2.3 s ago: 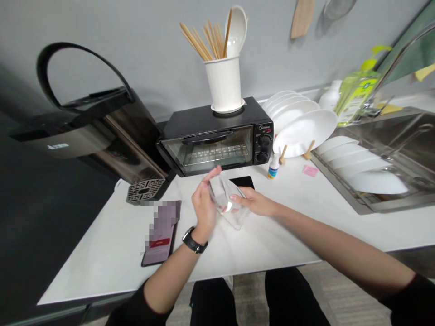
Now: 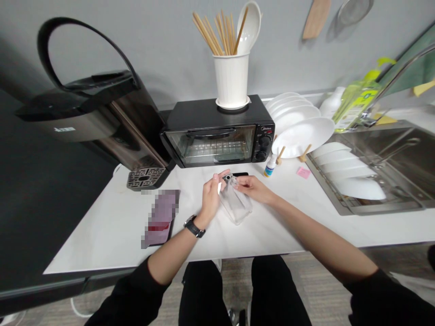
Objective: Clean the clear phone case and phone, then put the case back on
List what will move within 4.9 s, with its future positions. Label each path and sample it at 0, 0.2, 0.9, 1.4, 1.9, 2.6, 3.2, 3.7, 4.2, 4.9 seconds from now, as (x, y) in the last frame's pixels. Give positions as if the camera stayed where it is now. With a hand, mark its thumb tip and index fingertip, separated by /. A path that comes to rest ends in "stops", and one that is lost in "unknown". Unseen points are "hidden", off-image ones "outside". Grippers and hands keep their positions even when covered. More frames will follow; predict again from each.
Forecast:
clear phone case: (235, 198) (239, 199) (224, 193) (228, 194) (231, 196) (220, 200) (244, 229) (241, 226) stops
gray cleaning cloth: (232, 192) (240, 193) (235, 196) (232, 190) (233, 192) (233, 199) (248, 179) (252, 176) (259, 161) (232, 167)
pink smartphone: (235, 178) (235, 178) (235, 178) (235, 178) (235, 178) (235, 178) (235, 178) (238, 181) (224, 172) (233, 187)
left hand: (218, 172)/(229, 182) (222, 174)/(227, 193) (201, 169)/(209, 189) (209, 168)/(224, 175) (214, 170)/(219, 191) (201, 170)/(203, 192) (238, 202)/(235, 201) (239, 192)/(238, 174) (223, 163)/(232, 163) (229, 174)/(238, 168)
right hand: (232, 186)/(242, 192) (233, 182)/(244, 190) (230, 191)/(241, 195) (233, 184)/(229, 189) (231, 189)/(236, 192) (228, 205)/(232, 203) (249, 168)/(256, 181) (257, 167)/(259, 180) (263, 165)/(256, 159) (228, 201)/(227, 168)

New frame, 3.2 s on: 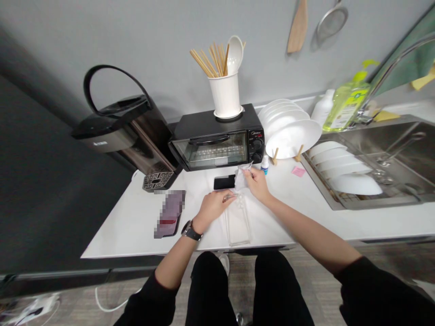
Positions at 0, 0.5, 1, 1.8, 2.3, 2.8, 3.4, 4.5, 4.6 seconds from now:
gray cleaning cloth: (242, 177) (245, 174) (251, 162) (227, 168) (230, 169) (230, 174) (230, 176) (227, 184) (227, 189)
pink smartphone: (228, 182) (233, 180) (219, 171) (228, 185) (228, 185) (227, 186) (227, 186) (226, 183) (224, 178)
left hand: (236, 199)/(234, 199) (237, 191)/(237, 174) (220, 165)/(229, 165) (226, 174)/(235, 169) (225, 173)/(235, 169) (225, 172)/(235, 169) (225, 172)/(235, 169) (225, 173)/(238, 172) (220, 171)/(236, 171)
right hand: (242, 168)/(250, 180) (249, 166)/(253, 179) (254, 164)/(249, 160) (225, 198)/(224, 169) (226, 193)/(226, 166) (228, 191)/(227, 165) (227, 194)/(223, 169) (225, 202)/(218, 179) (225, 205)/(215, 189)

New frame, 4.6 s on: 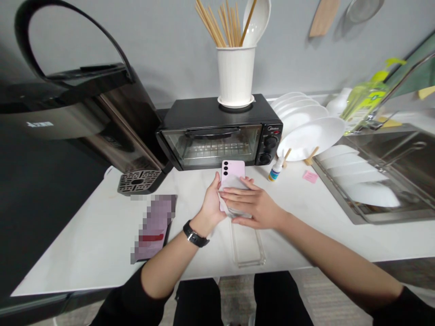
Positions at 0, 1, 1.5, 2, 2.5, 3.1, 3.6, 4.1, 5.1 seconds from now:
right hand: (233, 220)/(220, 198) (230, 219)/(221, 189) (231, 222)/(221, 193) (232, 214)/(221, 189) (234, 206)/(225, 182) (234, 215)/(221, 197) (233, 218)/(221, 194) (232, 218)/(222, 191) (232, 210)/(224, 183)

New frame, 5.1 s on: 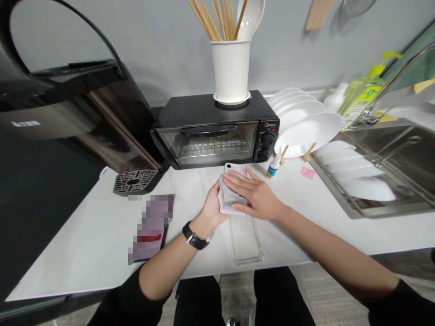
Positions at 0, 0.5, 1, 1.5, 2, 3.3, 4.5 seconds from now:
gray cleaning cloth: (233, 192) (233, 189) (236, 183) (238, 186) (233, 187) (232, 185) (229, 202)
pink smartphone: (235, 189) (236, 193) (235, 195) (232, 188) (225, 183) (233, 194) hidden
left hand: (228, 176)/(241, 174) (229, 178)/(242, 174) (230, 176)/(243, 173) (225, 173)/(237, 168) (217, 170)/(231, 165) (228, 177)/(239, 174) unknown
right hand: (230, 208)/(221, 181) (230, 207)/(224, 176) (231, 204)/(227, 171) (232, 197)/(233, 166) (233, 199)/(227, 172) (229, 207)/(223, 176) (232, 210)/(220, 197)

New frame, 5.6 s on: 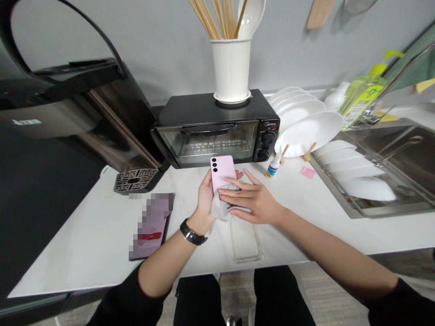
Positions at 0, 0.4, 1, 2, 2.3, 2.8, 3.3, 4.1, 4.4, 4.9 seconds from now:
gray cleaning cloth: (224, 200) (232, 181) (229, 185) (233, 179) (223, 195) (224, 193) (219, 194) (228, 175) (217, 200) (219, 203)
pink smartphone: (224, 179) (235, 195) (235, 190) (235, 193) (224, 179) (224, 180) (227, 181) (232, 192) (221, 180) (226, 181)
left hand: (216, 170)/(232, 167) (230, 175)/(241, 171) (229, 175)/(241, 170) (228, 174)/(240, 171) (216, 170)/(231, 167) (215, 171)/(230, 168) (219, 172)/(233, 169) (227, 173)/(237, 167) (214, 172)/(227, 167) (218, 173)/(231, 170)
right hand: (232, 208)/(219, 196) (233, 195)/(229, 169) (232, 200)/(225, 176) (232, 197)/(228, 170) (231, 206)/(220, 191) (231, 210)/(219, 195) (231, 215)/(218, 201) (235, 190)/(232, 166) (230, 209)/(218, 192) (230, 210)/(219, 192)

